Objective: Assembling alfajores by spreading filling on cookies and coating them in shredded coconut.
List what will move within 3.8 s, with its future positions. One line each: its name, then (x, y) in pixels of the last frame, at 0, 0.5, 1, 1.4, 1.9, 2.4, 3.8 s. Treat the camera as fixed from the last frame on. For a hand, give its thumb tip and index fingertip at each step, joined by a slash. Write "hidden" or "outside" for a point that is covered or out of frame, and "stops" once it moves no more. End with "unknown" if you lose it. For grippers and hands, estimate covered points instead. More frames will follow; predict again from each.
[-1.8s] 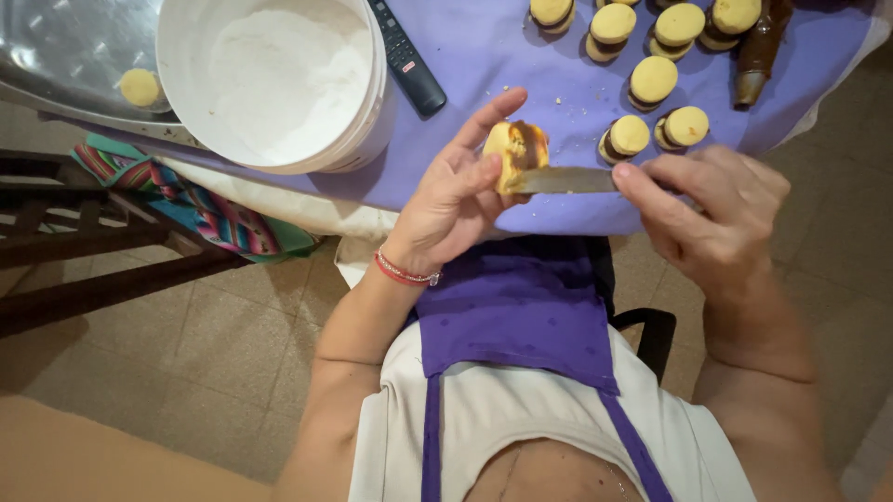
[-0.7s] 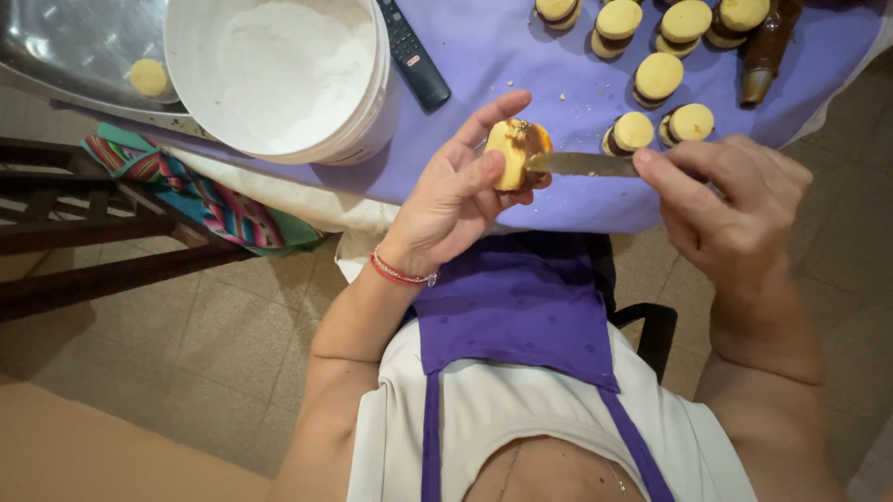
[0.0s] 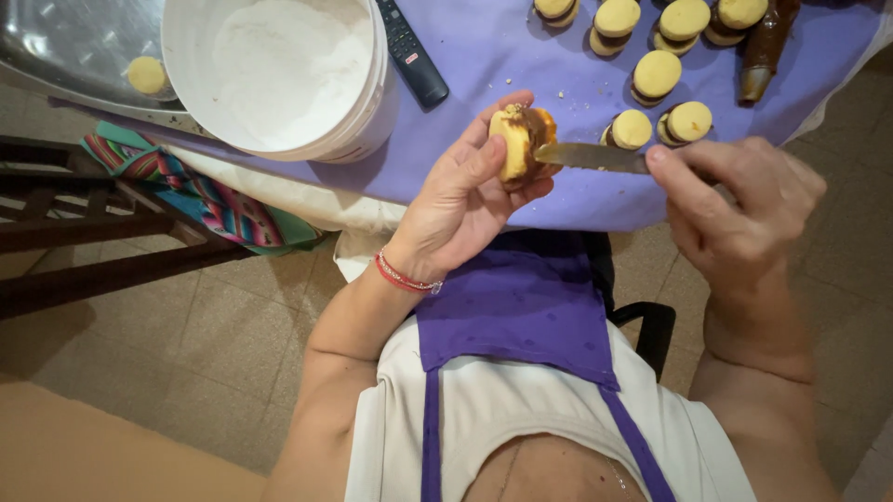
table knife: (597, 158) (607, 178) (574, 86) (548, 105) (519, 126) (506, 137) (517, 127)
yellow filled alfajor: (522, 144) (531, 157) (441, 180) (270, 87) (320, 89) (297, 118) (301, 87)
left hand: (498, 145)/(530, 98) (500, 150)/(539, 108) (441, 191)/(459, 79) (294, 86)/(282, 34) (327, 106)/(339, 47) (302, 125)/(317, 75) (316, 73)/(332, 2)
right hand: (665, 167)/(649, 157) (688, 181)/(661, 183) (628, 120)/(618, 106) (578, 129)/(574, 113) (551, 148)/(550, 129) (543, 156)/(541, 137) (549, 146)/(546, 131)

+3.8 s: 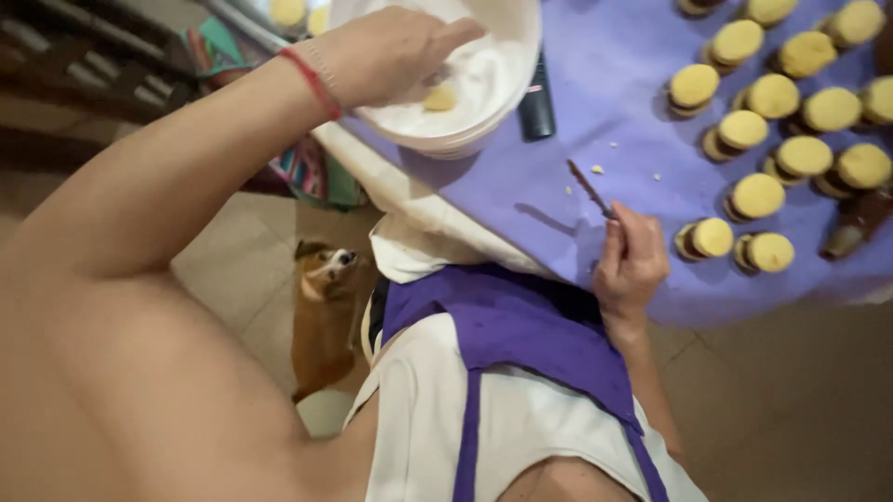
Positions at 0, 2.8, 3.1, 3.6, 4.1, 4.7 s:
table knife: (592, 191) (565, 193) (554, 202) (566, 205) (760, 160) (731, 188)
yellow filled alfajor: (438, 95) outside stops
yellow filled alfajor: outside outside outside outside (858, 68) (738, 205)
left hand: (435, 80)/(476, 27) outside outside outside (696, 82)/(730, 30) (633, 220)/(656, 167)
right hand: (615, 218)/(617, 204) (589, 219)/(597, 206) (584, 227)/(595, 213) (592, 221)/(606, 208) (676, 183)/(701, 160) (635, 215)/(669, 183)

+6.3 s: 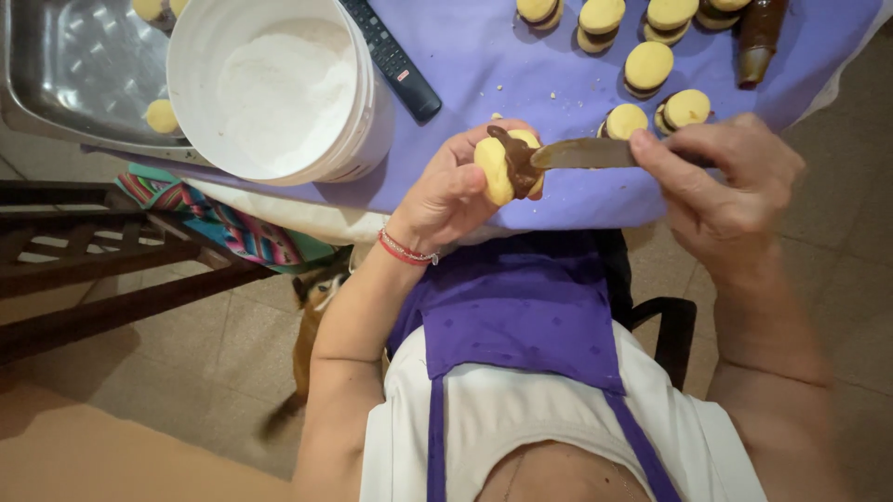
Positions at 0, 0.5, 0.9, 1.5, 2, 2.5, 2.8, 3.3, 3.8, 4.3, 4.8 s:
table knife: (589, 153) (576, 152) (567, 174) (588, 168) (568, 159) (572, 182) (566, 196) (593, 162) (564, 179) (568, 182) (595, 156)
yellow filled alfajor: (508, 165) (514, 153) (510, 138) (521, 177) (517, 180) (508, 161) (509, 167) (502, 184) (498, 164) (506, 181) (504, 192)
left hand: (475, 174)/(528, 141) (495, 170)/(525, 99) (484, 151)/(511, 78) (494, 191)/(540, 92) (499, 195)/(527, 100) (484, 172)/(514, 105) (486, 178)/(523, 108) (472, 198)/(524, 108) (467, 169)/(507, 98) (484, 191)/(518, 114) (472, 203)/(522, 100)
right hand: (653, 151)/(635, 143) (646, 153)/(625, 143) (637, 172)/(611, 161) (652, 164)/(632, 163) (645, 151)/(618, 145) (647, 174)/(614, 168) (629, 180)/(604, 176) (657, 157)/(636, 155) (634, 173)/(607, 167) (634, 171)/(608, 167) (668, 156)/(641, 150)

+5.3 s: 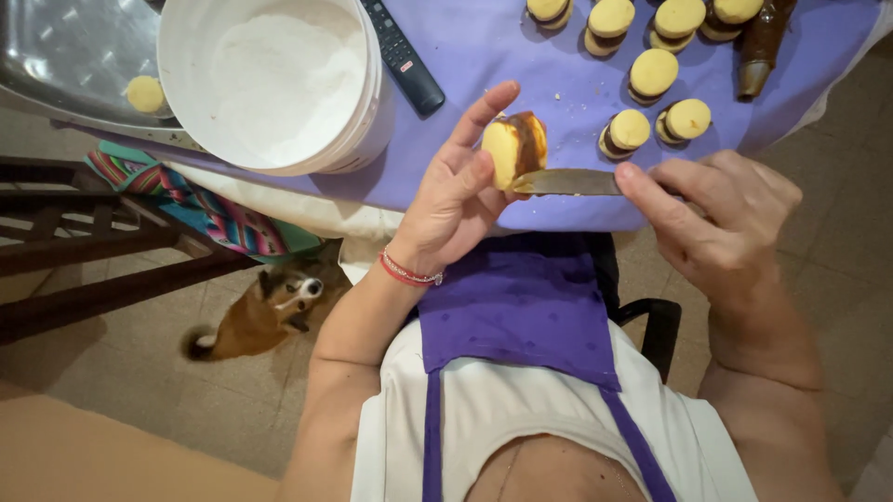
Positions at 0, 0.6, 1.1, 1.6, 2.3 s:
table knife: (569, 181) (578, 189) (627, 159) (568, 187) (572, 184)
yellow filled alfajor: (513, 152) (522, 167) (523, 184) (517, 152) (521, 155)
left hand: (486, 163)/(512, 96) (495, 173)/(528, 108) (486, 188)/(536, 107) (487, 155)/(517, 94) (494, 155)/(514, 101)
right hand: (649, 176)/(620, 170) (646, 182)/(624, 179) (689, 165)/(668, 161) (638, 181)/(616, 176) (646, 179)/(621, 176)

